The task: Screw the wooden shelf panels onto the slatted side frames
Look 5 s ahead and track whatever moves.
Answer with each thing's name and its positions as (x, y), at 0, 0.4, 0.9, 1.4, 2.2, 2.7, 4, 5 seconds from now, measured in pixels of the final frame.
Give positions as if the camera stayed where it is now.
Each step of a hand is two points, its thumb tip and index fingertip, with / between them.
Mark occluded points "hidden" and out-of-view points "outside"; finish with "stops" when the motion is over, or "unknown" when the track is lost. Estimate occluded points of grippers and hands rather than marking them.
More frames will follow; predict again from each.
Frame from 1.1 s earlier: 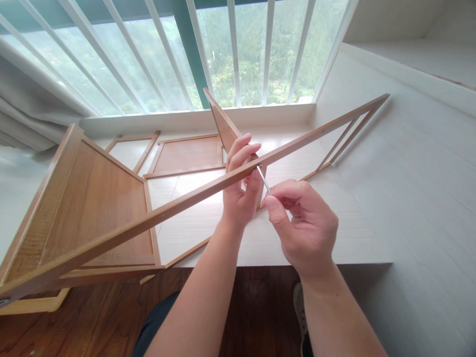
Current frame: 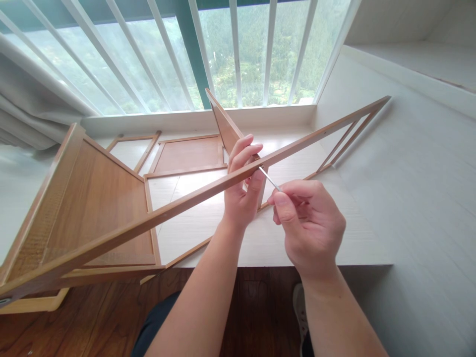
small screwdriver: (277, 188) (278, 189) (278, 192) (280, 194) (269, 197) (267, 196) (277, 191) (272, 196)
wooden shelf panel: (231, 135) (230, 135) (231, 134) (231, 134) (231, 138) (232, 140) (246, 140) (241, 135)
slatted wooden side frame: (232, 178) (232, 178) (232, 179) (233, 180) (237, 178) (238, 177) (233, 181) (227, 190)
left hand: (264, 178)/(263, 150) (264, 175)/(264, 150) (264, 175)/(265, 149) (266, 178)/(265, 151) (265, 179)/(265, 150) (265, 181)/(262, 145) (264, 172)/(263, 167) (258, 178)/(260, 178)
right hand: (279, 197)/(277, 203) (277, 198)/(276, 202) (277, 202)/(276, 207) (279, 203)/(278, 208) (267, 206)/(271, 213) (265, 203)/(271, 213) (276, 200)/(280, 209) (278, 201)/(274, 217)

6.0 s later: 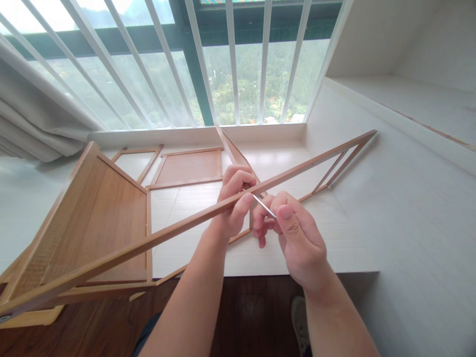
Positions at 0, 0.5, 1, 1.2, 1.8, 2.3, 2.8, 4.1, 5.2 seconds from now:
small screwdriver: (274, 215) (272, 216) (268, 215) (268, 215) (265, 216) (265, 217) (262, 215) (265, 215) (266, 213)
wooden shelf panel: (239, 161) (240, 161) (245, 163) (245, 163) (248, 161) (247, 161) (250, 164) stops
right hand: (283, 206)/(271, 229) (279, 203)/(267, 227) (275, 206)/(263, 227) (274, 205)/(264, 230) (272, 209)/(260, 231) (272, 208)/(259, 230) (266, 211)/(259, 234) (271, 202)/(262, 234) (267, 197)/(267, 236)

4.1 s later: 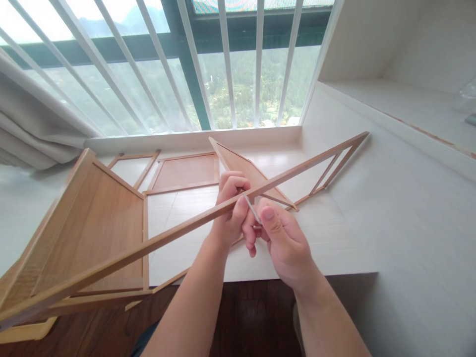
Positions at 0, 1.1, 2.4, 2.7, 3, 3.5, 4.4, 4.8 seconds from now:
right hand: (264, 206)/(257, 238) (260, 201)/(261, 240) (256, 202)/(260, 239) (253, 197)/(252, 226) (257, 199)/(260, 233) (260, 199)/(261, 238) stops

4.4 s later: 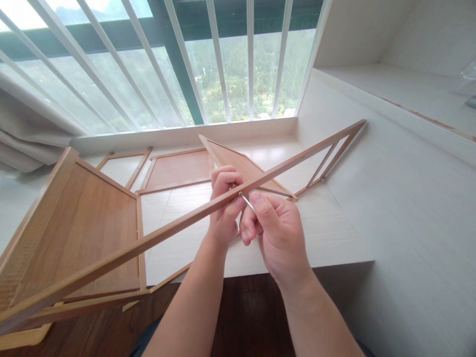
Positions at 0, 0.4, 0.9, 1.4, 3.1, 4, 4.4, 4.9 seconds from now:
small screwdriver: (252, 207) (254, 208) (253, 210) (254, 213) hidden (258, 212) (264, 209) (258, 210)
wooden shelf panel: (242, 167) (244, 167) (243, 169) (249, 170) (255, 172) (252, 169) (253, 170) (249, 171)

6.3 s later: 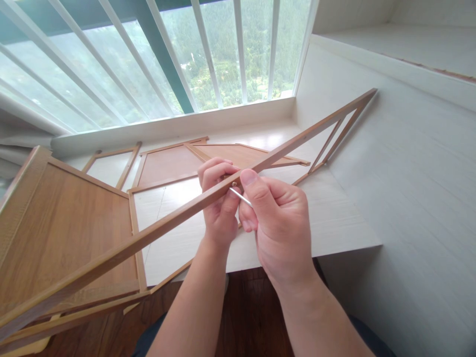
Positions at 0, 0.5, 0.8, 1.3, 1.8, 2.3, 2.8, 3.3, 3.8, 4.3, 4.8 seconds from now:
small screwdriver: (250, 203) (253, 201) (249, 200) (246, 199) (250, 199) (243, 191) (266, 211) (270, 210) (267, 209) stops
right hand: (242, 171)/(257, 223) (248, 169)/(261, 221) (244, 168)/(259, 224) (243, 173)/(257, 228) (250, 173)/(260, 220) (244, 180)/(265, 224) (246, 188)/(279, 226) (248, 187)/(281, 225) (247, 186)/(280, 221) (243, 189)/(276, 225) (245, 187)/(276, 225)

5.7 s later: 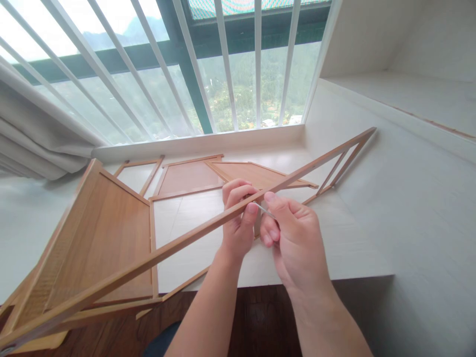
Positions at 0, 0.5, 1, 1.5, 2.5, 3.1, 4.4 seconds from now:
small screwdriver: (268, 212) (265, 212) (275, 231) (259, 207) (263, 210) hidden (290, 243)
wooden shelf panel: (254, 176) (254, 176) (253, 177) (254, 177) (253, 177) (250, 177) (230, 179)
slatted wooden side frame: (228, 214) (228, 215) (227, 216) (228, 216) (227, 217) (223, 220) (218, 232)
left hand: (252, 206)/(256, 194) (253, 206)/(258, 193) (253, 205)/(260, 194) (253, 207)/(259, 193) (255, 207)/(260, 194) (258, 204)/(261, 195) (260, 221)/(272, 233)
right hand: (266, 195)/(279, 229) (266, 197)/(274, 235) (260, 208)/(284, 245) (262, 201)/(278, 237) (260, 195)/(272, 234) (245, 205)/(266, 240) (263, 226)/(281, 259)

